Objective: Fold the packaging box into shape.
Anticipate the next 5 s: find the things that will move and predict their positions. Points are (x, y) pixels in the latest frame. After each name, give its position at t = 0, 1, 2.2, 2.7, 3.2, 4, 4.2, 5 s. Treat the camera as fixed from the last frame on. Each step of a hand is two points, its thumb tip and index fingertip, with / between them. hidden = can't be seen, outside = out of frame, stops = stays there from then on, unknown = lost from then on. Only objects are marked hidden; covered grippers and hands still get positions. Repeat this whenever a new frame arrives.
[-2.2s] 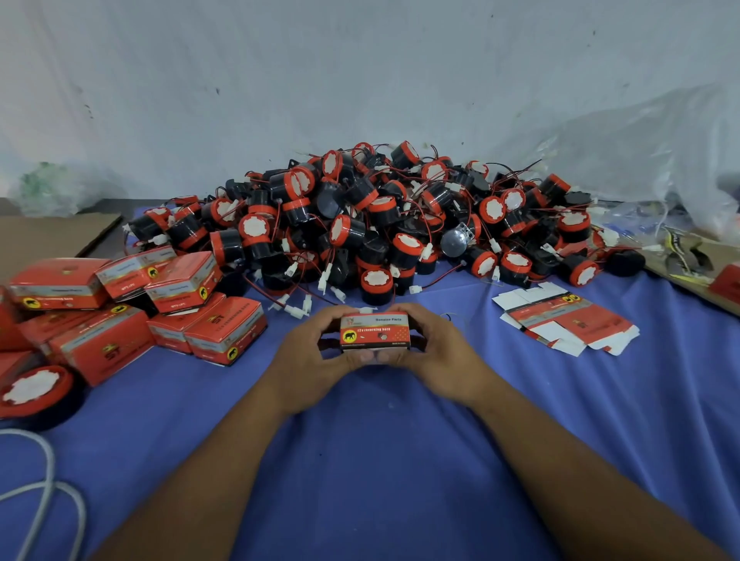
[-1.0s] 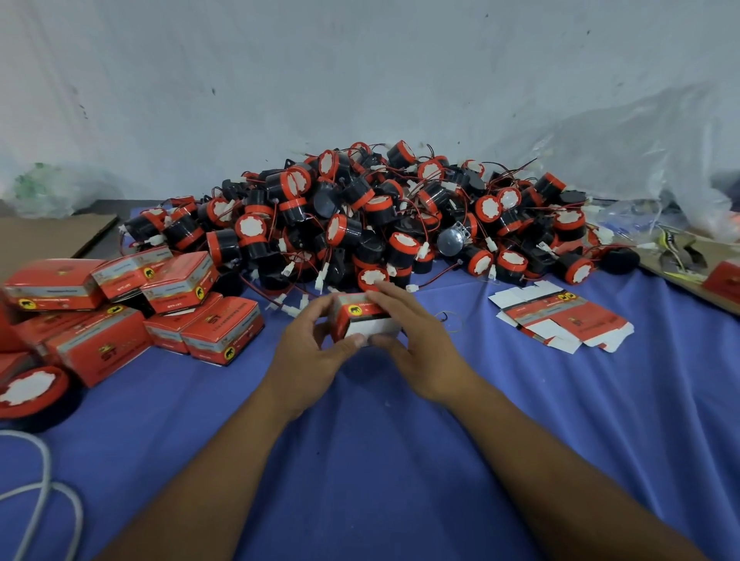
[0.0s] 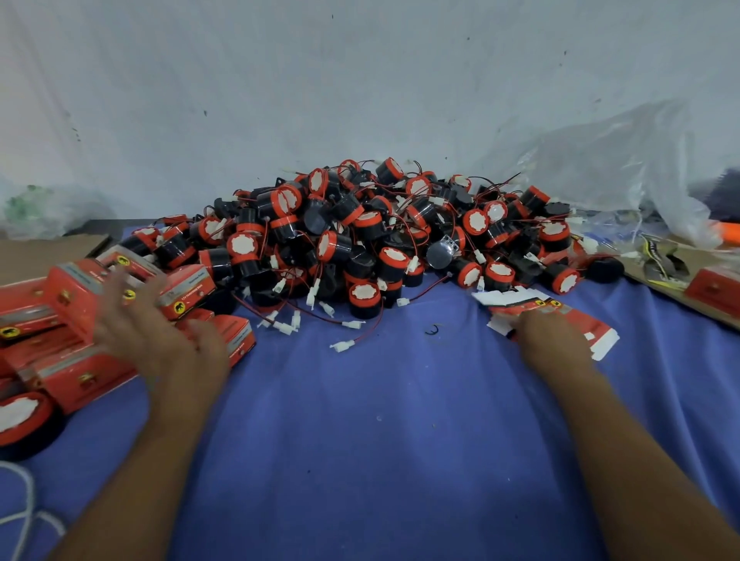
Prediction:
red packaging box: (548, 317) (371, 332) (360, 345) (350, 338) (358, 331) (366, 348) (361, 338) (350, 336)
left hand: (191, 318)/(164, 280) (376, 350)/(364, 311) (352, 331)/(356, 323) (346, 330)/(345, 319) (345, 331)/(348, 297) (350, 338)/(365, 314) (348, 338)/(333, 286) (337, 330)/(337, 310)
right hand: (530, 336)/(528, 331) (362, 345)/(347, 317) (375, 323)/(368, 322) (369, 325)/(375, 328) (375, 312)/(367, 296) (389, 333)/(366, 324) (377, 326)/(364, 308) (362, 320)/(358, 315)

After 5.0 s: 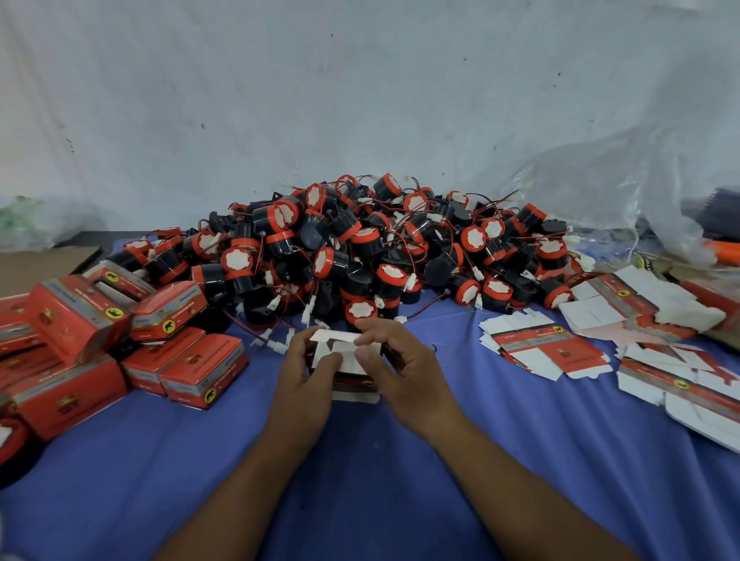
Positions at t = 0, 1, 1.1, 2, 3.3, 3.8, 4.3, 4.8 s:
red packaging box: (347, 362) (357, 350) (350, 355) (369, 354) (366, 357) (361, 358) (365, 350) (359, 350)
left hand: (333, 351)/(333, 330) (358, 351)/(334, 303) (358, 352)/(343, 312) (381, 387)/(368, 311) (385, 389)/(356, 323) (381, 387)/(356, 318) (383, 386)/(356, 310) (341, 389)/(330, 346)
right hand: (359, 342)/(355, 337) (352, 357)/(356, 309) (350, 352)/(350, 308) (353, 346)/(364, 307) (363, 344)/(367, 296) (362, 345)/(353, 329) (365, 345)/(370, 302) (365, 375)/(377, 338)

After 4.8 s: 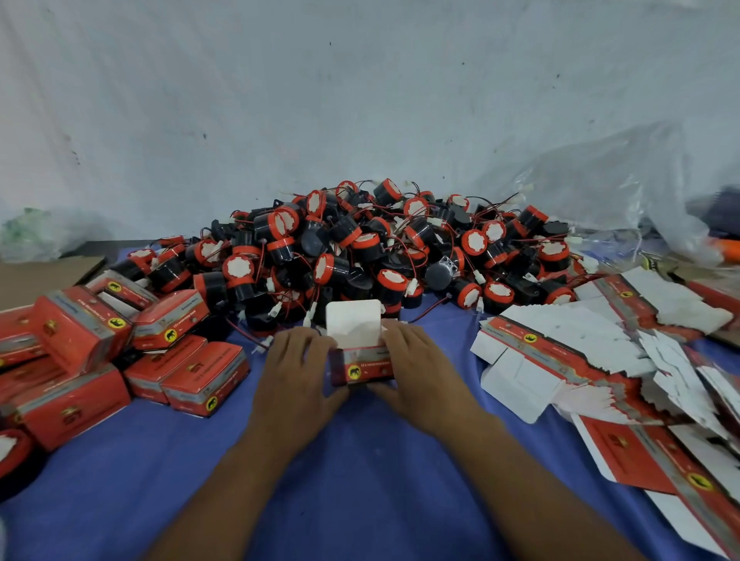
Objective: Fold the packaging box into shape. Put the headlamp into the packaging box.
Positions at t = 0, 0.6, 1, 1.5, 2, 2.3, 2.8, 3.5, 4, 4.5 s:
red packaging box: (360, 356) (377, 361) (359, 360) (354, 358) (360, 365) (350, 374) (351, 366) (349, 376) stops
black and red headlamp: (390, 286) (390, 286) (390, 286) (397, 285) (386, 296) (370, 336) (357, 351) hidden hidden hidden
left hand: (342, 395)/(330, 352) (358, 369)/(343, 371) (356, 372)/(324, 364) (351, 375)/(326, 357) (355, 380)/(339, 345) (351, 372)/(347, 348) (330, 358)/(330, 356) (338, 362)/(340, 377) (345, 365)/(328, 347) (337, 367)/(335, 346)
right hand: (365, 381)/(378, 343) (369, 384)/(411, 322) (391, 306)/(397, 343) (387, 283)/(404, 280) (389, 321)/(386, 283) (385, 354)/(364, 331) (363, 356)/(356, 352) (330, 351)/(324, 330) (356, 353)/(348, 353) (334, 350)/(347, 375)

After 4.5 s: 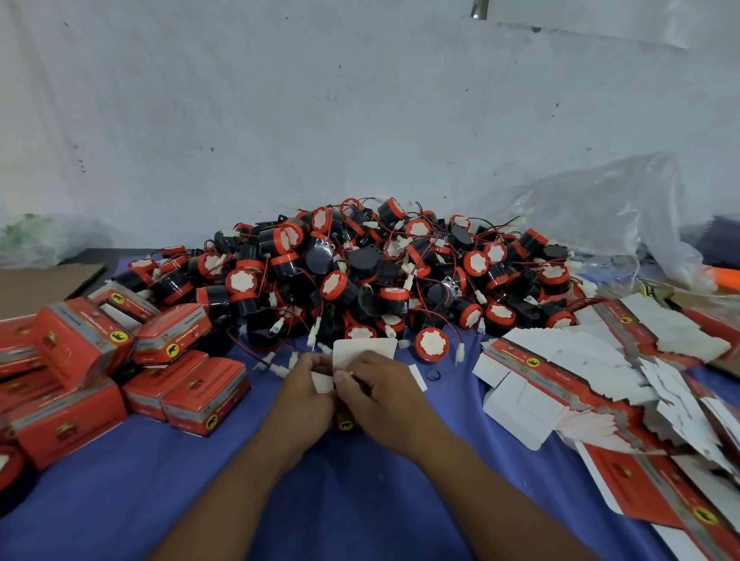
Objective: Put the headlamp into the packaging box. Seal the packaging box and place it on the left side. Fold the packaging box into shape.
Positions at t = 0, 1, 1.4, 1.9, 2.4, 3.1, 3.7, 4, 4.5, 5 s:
red packaging box: (350, 399) (373, 392) (369, 396) (371, 398) (366, 392) (362, 390) (97, 285) (149, 289) (161, 295) (161, 295)
red and white packaging box: hidden hidden hidden hidden hidden hidden hidden hidden (576, 367) (401, 355)
left hand: (340, 387)/(338, 366) (352, 383)/(365, 374) (350, 384)/(365, 360) (358, 389)/(365, 362) (352, 394)/(358, 361) (360, 404)/(353, 364) (150, 316)/(82, 281) (221, 325)/(184, 281) (332, 390)/(342, 377) (398, 383)/(369, 324)
right hand: (338, 370)/(351, 397) (429, 346)/(424, 339) (378, 379)/(368, 361) (368, 390)/(359, 360) (367, 401)/(354, 360) (357, 406)/(364, 365) (492, 335)/(520, 304) (546, 349)/(561, 353) (550, 342)/(584, 333) (421, 318)/(413, 331)

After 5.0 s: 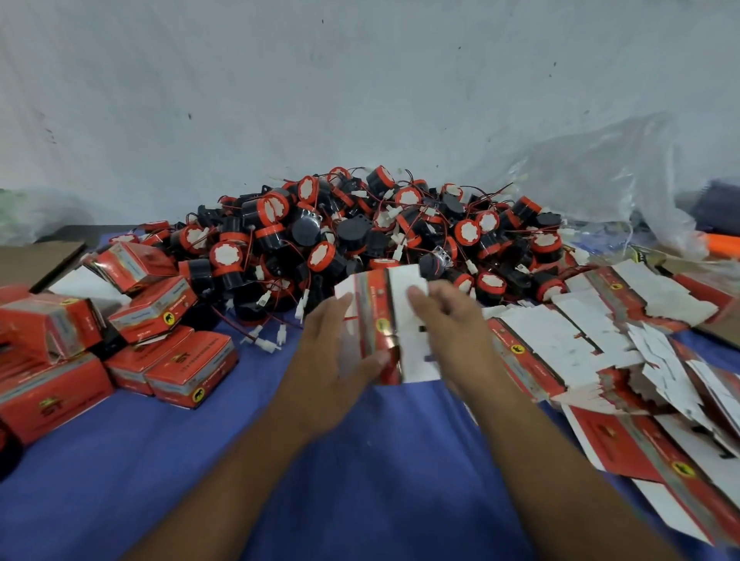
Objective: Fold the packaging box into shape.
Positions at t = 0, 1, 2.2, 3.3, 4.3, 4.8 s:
red and white packaging box: (387, 324) (353, 339) (342, 351) (361, 334) (370, 337) (371, 333)
left hand: (384, 351)/(355, 294) (361, 340)/(355, 298) (341, 323)/(329, 302) (348, 324)/(358, 281) (358, 307)/(369, 297) (337, 296)/(354, 302)
right hand: (408, 286)/(400, 299) (350, 373)/(341, 318) (354, 340)/(348, 317) (366, 337)/(381, 329) (385, 305)/(380, 289) (406, 293)/(373, 290)

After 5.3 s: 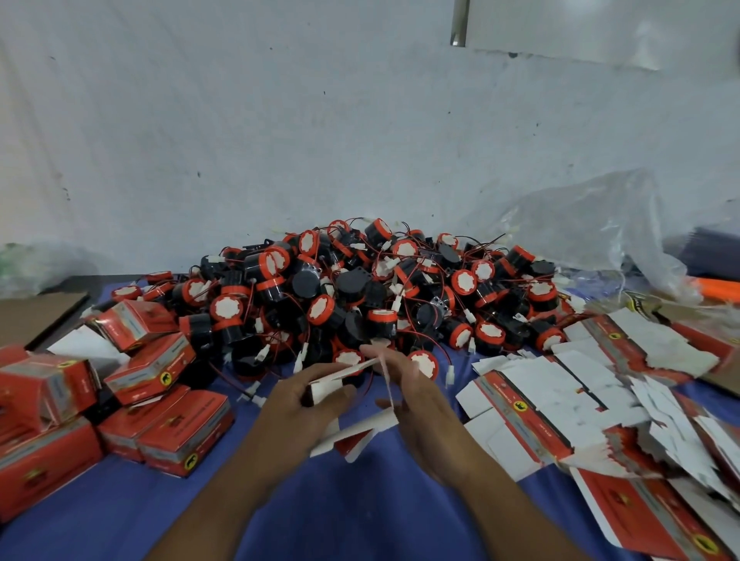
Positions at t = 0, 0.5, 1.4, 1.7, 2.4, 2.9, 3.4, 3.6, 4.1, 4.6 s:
red and white packaging box: (354, 405) (368, 401) (353, 403) (364, 406) (372, 400) (362, 405) (365, 406) (369, 409) (373, 410) (359, 409)
left hand: (353, 384)/(361, 364) (349, 368)/(375, 367) (349, 382)/(354, 352) (349, 368)/(364, 346) (397, 421)/(357, 347) (373, 416)/(342, 350) (365, 417)/(338, 360) (369, 416)/(342, 360) (376, 419)/(352, 364) (357, 403)/(356, 360)
right hand: (396, 352)/(363, 341) (380, 380)/(370, 350) (393, 356)/(369, 345) (369, 377)/(371, 353) (382, 376)/(388, 362) (365, 383)/(368, 356) (367, 385)/(366, 361) (368, 393)/(361, 363) (381, 382)/(367, 353) (371, 391)/(356, 362)

